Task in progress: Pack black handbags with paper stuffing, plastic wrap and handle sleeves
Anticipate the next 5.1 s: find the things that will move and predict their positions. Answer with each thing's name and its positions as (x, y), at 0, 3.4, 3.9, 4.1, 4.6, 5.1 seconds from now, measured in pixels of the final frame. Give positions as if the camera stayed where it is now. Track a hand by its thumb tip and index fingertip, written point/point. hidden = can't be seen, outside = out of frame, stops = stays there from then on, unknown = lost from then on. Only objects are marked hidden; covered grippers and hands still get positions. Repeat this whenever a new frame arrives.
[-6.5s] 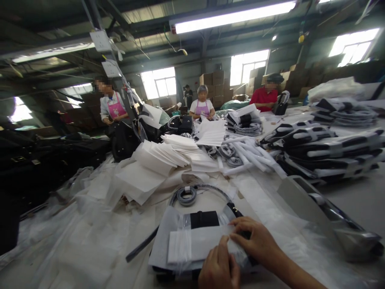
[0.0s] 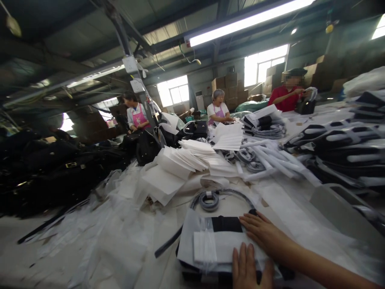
black handbag in white and clear wrapping: (221, 245) hidden (254, 249) (280, 283) outside outside
left hand: (262, 264)/(264, 256) (178, 197)/(181, 202) (186, 234)/(190, 242) (212, 257)/(218, 265) (215, 241)/(213, 258) (205, 214)/(212, 217)

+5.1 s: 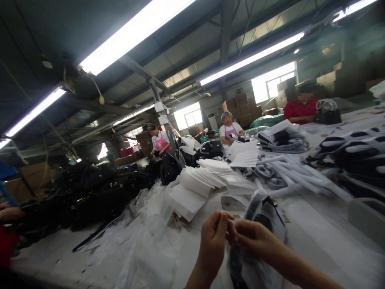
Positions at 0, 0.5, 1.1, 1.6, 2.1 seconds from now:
thin pale rubber band: hidden (252, 223) (247, 225) (251, 231) (249, 249)
left hand: (224, 214)/(230, 220) (239, 220)/(217, 202) (248, 227)/(227, 204) (243, 224)/(229, 206) (236, 256)/(244, 265)
right hand: (232, 237)/(230, 240) (249, 216)/(245, 218) (248, 232)/(247, 233) (253, 222)/(254, 233) (251, 249)/(254, 256)

